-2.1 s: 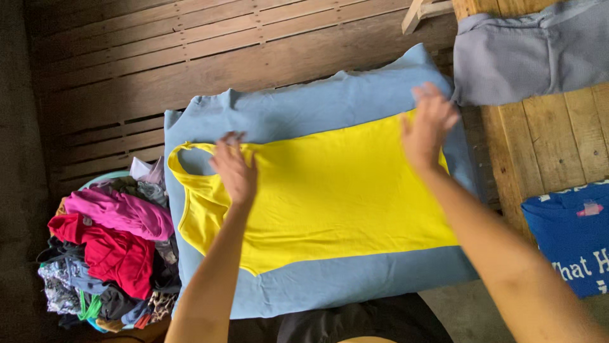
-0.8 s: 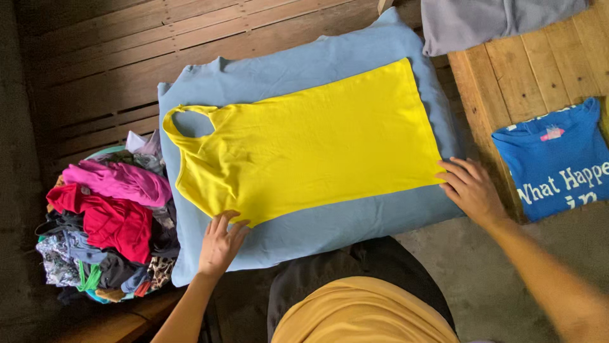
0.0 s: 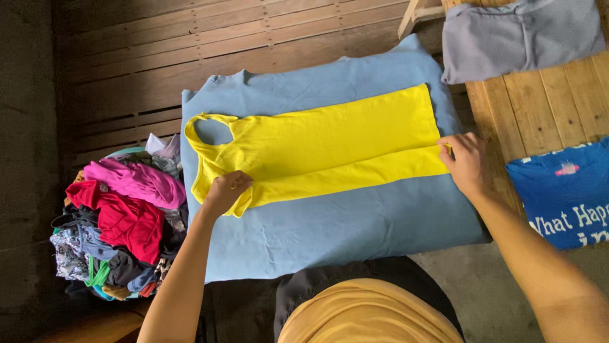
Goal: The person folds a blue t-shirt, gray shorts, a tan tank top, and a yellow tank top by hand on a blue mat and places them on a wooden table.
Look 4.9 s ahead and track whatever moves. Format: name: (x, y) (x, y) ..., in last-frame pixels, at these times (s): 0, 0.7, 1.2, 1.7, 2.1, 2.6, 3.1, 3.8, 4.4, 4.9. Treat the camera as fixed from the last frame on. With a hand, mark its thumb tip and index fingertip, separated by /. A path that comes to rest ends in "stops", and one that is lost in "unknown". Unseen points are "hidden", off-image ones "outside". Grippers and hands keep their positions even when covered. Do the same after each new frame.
yellow tank top: (319, 152) (315, 144) (314, 139) (317, 141) (314, 138) (309, 143) (319, 145) (307, 166) (324, 166) (280, 164)
left hand: (250, 185)/(249, 180) (254, 175)/(241, 166) (245, 162)/(241, 162) (255, 166)/(246, 168) (312, 181)/(308, 155) (247, 167)/(235, 141) (255, 122)/(257, 114) (264, 181)/(256, 165) (259, 189)/(256, 170) (259, 187)/(257, 171)
right hand: (441, 150)/(442, 145) (426, 147)/(443, 135) (431, 133)/(439, 128) (431, 140)/(439, 134) (353, 180)/(353, 149) (413, 135)/(416, 106) (412, 90)/(414, 88) (415, 144)/(434, 140) (422, 132)/(421, 128) (264, 166)/(276, 149)

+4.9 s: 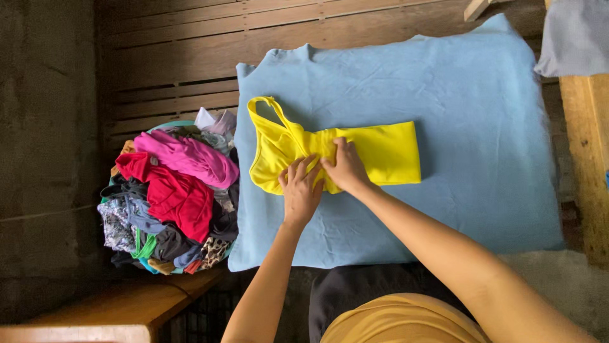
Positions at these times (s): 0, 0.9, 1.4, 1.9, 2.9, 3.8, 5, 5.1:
yellow tank top: (331, 155) (328, 153) (453, 168) (467, 173) (469, 171) (462, 173) stops
left hand: (320, 180)/(320, 163) (373, 165)/(361, 127) (375, 189)/(365, 152) (376, 196)/(376, 179) (347, 191)/(350, 178) (326, 177)/(321, 176) (351, 154)/(342, 151) (346, 155)/(341, 150)
right hand: (322, 157)/(336, 139) (399, 154)/(417, 131) (548, 178)/(560, 156) (453, 179)/(474, 150) (457, 176)/(480, 147) (456, 177)/(478, 148) (451, 182)/(475, 153) (450, 182)/(475, 153)

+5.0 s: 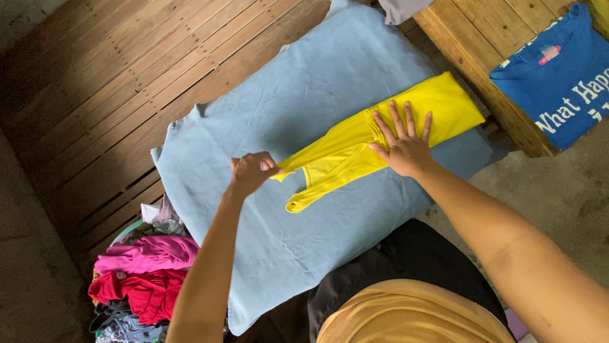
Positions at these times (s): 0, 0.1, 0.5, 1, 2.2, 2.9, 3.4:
yellow tank top: (376, 138) (376, 137) (377, 145) (367, 140) (344, 157) outside (608, 42)
left hand: (280, 167)/(272, 168) (278, 170)/(272, 168) (285, 171)/(272, 155) (302, 186)/(281, 159) (291, 147)/(333, 138) (602, 48)/(605, 41) (543, 46)/(531, 46)
right hand: (372, 147)/(377, 113) (371, 147)/(376, 113) (414, 123)/(428, 96) (422, 103)/(430, 94) (367, 195)/(346, 179) outside outside

